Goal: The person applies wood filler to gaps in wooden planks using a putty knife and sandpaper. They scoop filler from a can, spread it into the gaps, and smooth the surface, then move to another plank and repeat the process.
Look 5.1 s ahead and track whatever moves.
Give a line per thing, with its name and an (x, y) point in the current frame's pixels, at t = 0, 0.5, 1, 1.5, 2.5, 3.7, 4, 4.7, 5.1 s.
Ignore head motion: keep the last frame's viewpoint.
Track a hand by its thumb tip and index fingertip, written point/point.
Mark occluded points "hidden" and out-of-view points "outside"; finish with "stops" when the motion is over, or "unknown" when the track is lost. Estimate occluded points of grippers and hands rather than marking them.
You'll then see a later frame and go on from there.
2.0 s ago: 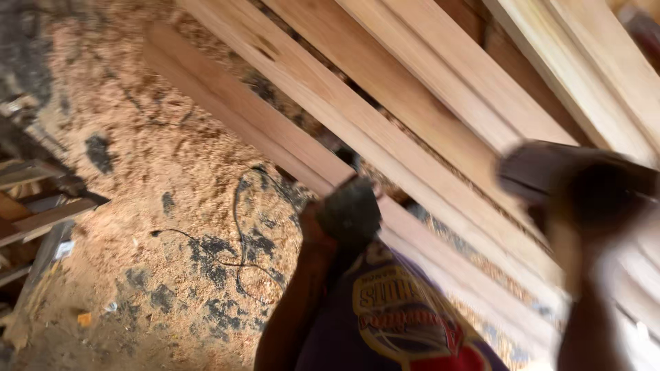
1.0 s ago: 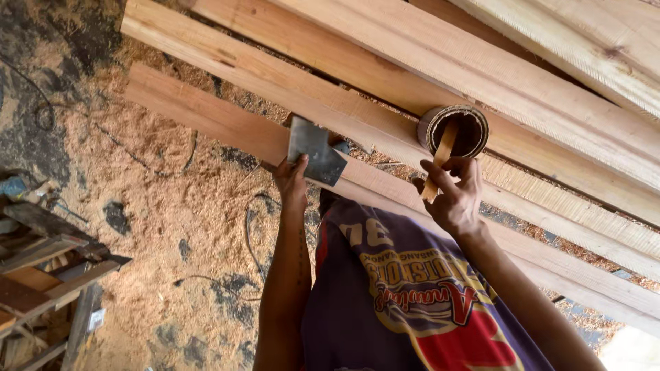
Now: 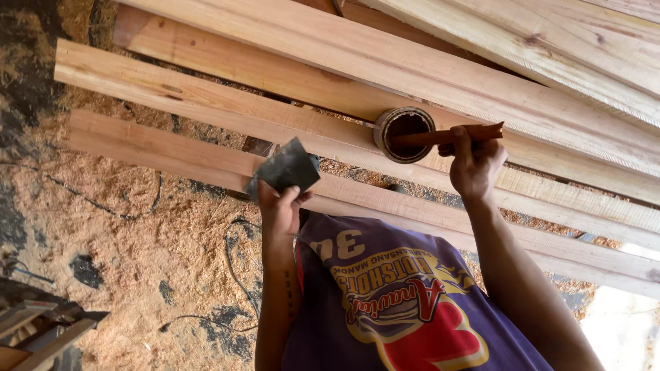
flat wooden stick: (449, 136) (469, 145) (492, 147) (477, 156) (473, 184) (460, 152) stops
flat metal putty scraper: (291, 168) (304, 160) (347, 145) (375, 146) (394, 166) (314, 166) (272, 161) (260, 148) (311, 113)
small red hardener tube: hidden hidden hidden hidden hidden outside outside outside (465, 46)
left hand: (297, 178)/(276, 150) (292, 160)/(292, 152) (327, 125)/(330, 124) (347, 124)/(354, 116) (368, 147)/(380, 154) (285, 155)/(301, 140) (240, 153)/(258, 138) (229, 143)/(244, 129) (285, 119)/(295, 112)
right hand: (454, 113)/(445, 120) (500, 124)/(490, 134) (542, 134)/(528, 140) (534, 151)/(523, 148) (518, 183)/(516, 187) (512, 189)/(526, 114) (568, 53)/(575, 30) outside (439, 62)/(433, 45)

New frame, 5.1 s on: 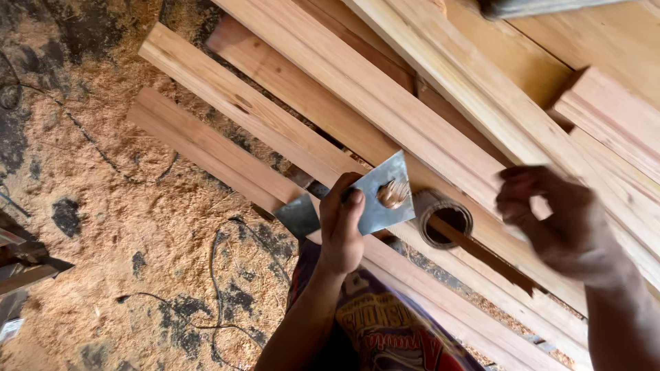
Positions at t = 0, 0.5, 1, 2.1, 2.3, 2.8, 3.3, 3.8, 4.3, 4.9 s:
flat metal putty scraper: (382, 196) (498, 311) (545, 362) outside outside outside (542, 365) (530, 352) (530, 352) (488, 265)
small red hardener tube: (536, 204) (539, 339) outside outside outside outside outside (531, 366) (529, 367) (539, 327)
left hand: (359, 195)/(366, 187) (470, 313)/(481, 305) outside outside outside outside outside/(516, 370) (497, 368)/(504, 364) (492, 364)/(504, 357) (460, 243)/(468, 243)
right hand: (507, 201)/(506, 185) (539, 337)/(546, 314) (565, 368)/(577, 363) outside/(575, 360) outside/(573, 361) outside/(564, 365) outside/(566, 365) (549, 370)/(554, 359) (541, 370)/(555, 366) (538, 340)/(540, 290)

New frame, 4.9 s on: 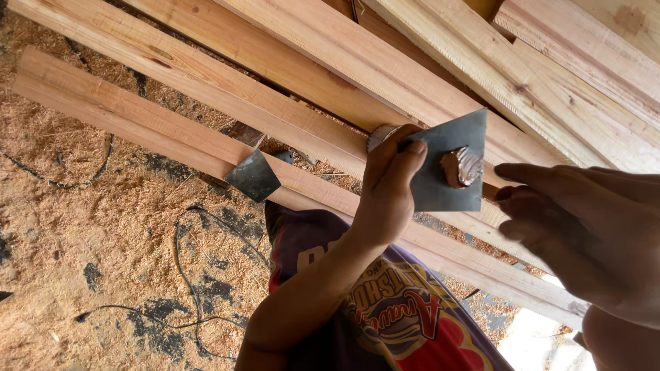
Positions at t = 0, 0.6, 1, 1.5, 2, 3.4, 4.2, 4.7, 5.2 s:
flat metal putty scraper: (450, 163) (315, 158) (225, 159) (153, 164) (154, 150) (339, 193) (356, 196) (359, 188) (364, 195)
flat metal putty scraper: (254, 176) (254, 176) (254, 176) (254, 176) (263, 164) (424, 209) (422, 222) (442, 214) (415, 214)
small red hardener tube: (507, 194) (479, 38) outside hidden hidden outside stops
left hand: (418, 146)/(427, 147) (285, 156)/(290, 147) (212, 164)/(194, 154) (109, 174)/(127, 161) (123, 163)/(113, 151) (319, 174)/(340, 145) (338, 191)/(359, 161) (340, 186)/(356, 156) (344, 195)/(365, 167)
right hand: (507, 215)/(503, 164) (463, 25)/(472, 9) outside (312, 72)/(335, 28) (261, 160)/(271, 142) (424, 199)/(447, 159) (418, 211)/(434, 178) (435, 217)/(458, 176) (437, 223)/(428, 218)

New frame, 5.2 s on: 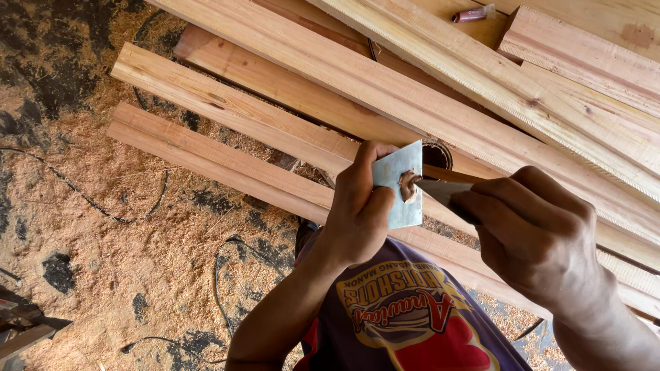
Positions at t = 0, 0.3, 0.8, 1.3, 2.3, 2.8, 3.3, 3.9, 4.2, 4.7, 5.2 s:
flat metal putty scraper: (399, 187) (399, 186) (401, 187) (407, 186) (418, 187) (423, 185) (417, 180) (427, 184) (434, 184) (415, 182) (433, 174)
flat metal putty scraper: (449, 198) (454, 200) (455, 205) (462, 200) (476, 201) (479, 208) (481, 217) (509, 197) (503, 216) (494, 223) (510, 206)
left hand: (381, 187)/(399, 162) (381, 190)/(397, 161) (387, 189)/(403, 155) (391, 191)/(407, 158) (399, 190)/(417, 158) (403, 191)/(423, 155) (399, 189)/(418, 152) (407, 192)/(428, 153) (412, 195)/(432, 152) (397, 195)/(415, 157) (418, 191)/(432, 155)
right hand: (471, 207)/(462, 200) (467, 215)/(451, 205) (475, 224)/(450, 208) (479, 219)/(460, 209) (494, 218)/(473, 209) (497, 218)/(484, 203) (503, 222)/(483, 205) (521, 231)/(499, 210) (516, 238)/(499, 208) (503, 241)/(487, 209) (514, 220)/(506, 197)

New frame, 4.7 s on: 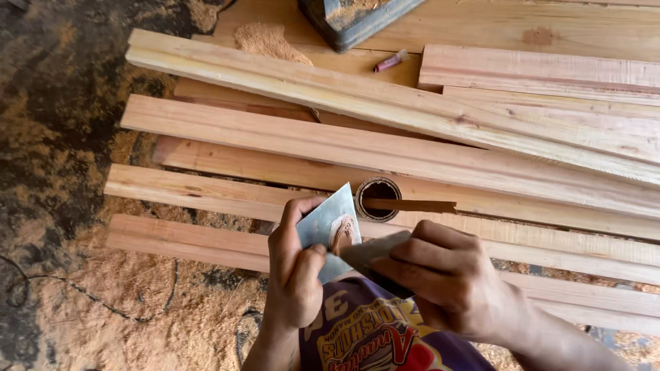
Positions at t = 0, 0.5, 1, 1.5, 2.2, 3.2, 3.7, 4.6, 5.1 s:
flat metal putty scraper: (331, 232) (333, 225) (335, 223) (339, 221) (335, 224) (332, 228) (336, 231) (343, 226) (344, 223)
flat metal putty scraper: (376, 258) (388, 239) (392, 242) (393, 233) (388, 245) (388, 227) (390, 221) (399, 243) (403, 230)
left hand: (317, 247)/(328, 211) (323, 242)/(329, 209) (326, 237)/(333, 202) (328, 236)/(336, 199) (324, 238)/(331, 205) (324, 243)/(330, 207) (328, 244)/(333, 208) (333, 240)/(341, 202) (336, 240)/(342, 202)
right hand: (417, 265)/(384, 243) (418, 244)/(394, 229) (424, 264)/(395, 239) (422, 251)/(398, 233) (416, 241)/(396, 232) (403, 239)/(391, 230) (411, 244)/(398, 235) (416, 250)/(408, 241) (415, 242)/(406, 234)

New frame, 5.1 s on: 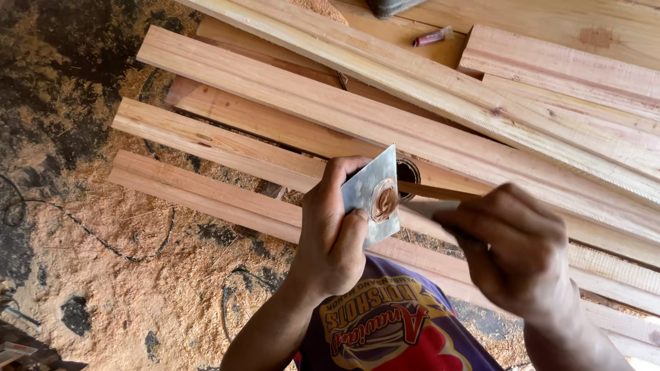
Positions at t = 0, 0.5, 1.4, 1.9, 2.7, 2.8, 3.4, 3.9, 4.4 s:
flat metal putty scraper: (371, 195) (367, 198) (378, 207) (393, 211) (393, 188) (396, 187) (401, 214) (401, 218) (400, 220)
flat metal putty scraper: (433, 212) (446, 219) (473, 236) (454, 244) (467, 226) (454, 247) (499, 230) (496, 236) (482, 256)
left hand: (359, 211)/(372, 172) (347, 209)/(365, 170) (343, 187)/(377, 164) (357, 193)/(391, 160) (371, 192)/(376, 161) (372, 191)/(377, 159) (375, 208)/(394, 178) (376, 213)/(394, 182) (384, 225)/(391, 196)
right hand: (443, 227)/(437, 217) (455, 236)/(457, 229) (463, 270)/(463, 252) (461, 230)/(458, 194) (482, 231)/(502, 213) (469, 252)/(491, 232) (508, 216)/(526, 182) (503, 217)/(522, 182) (479, 238)/(492, 201)

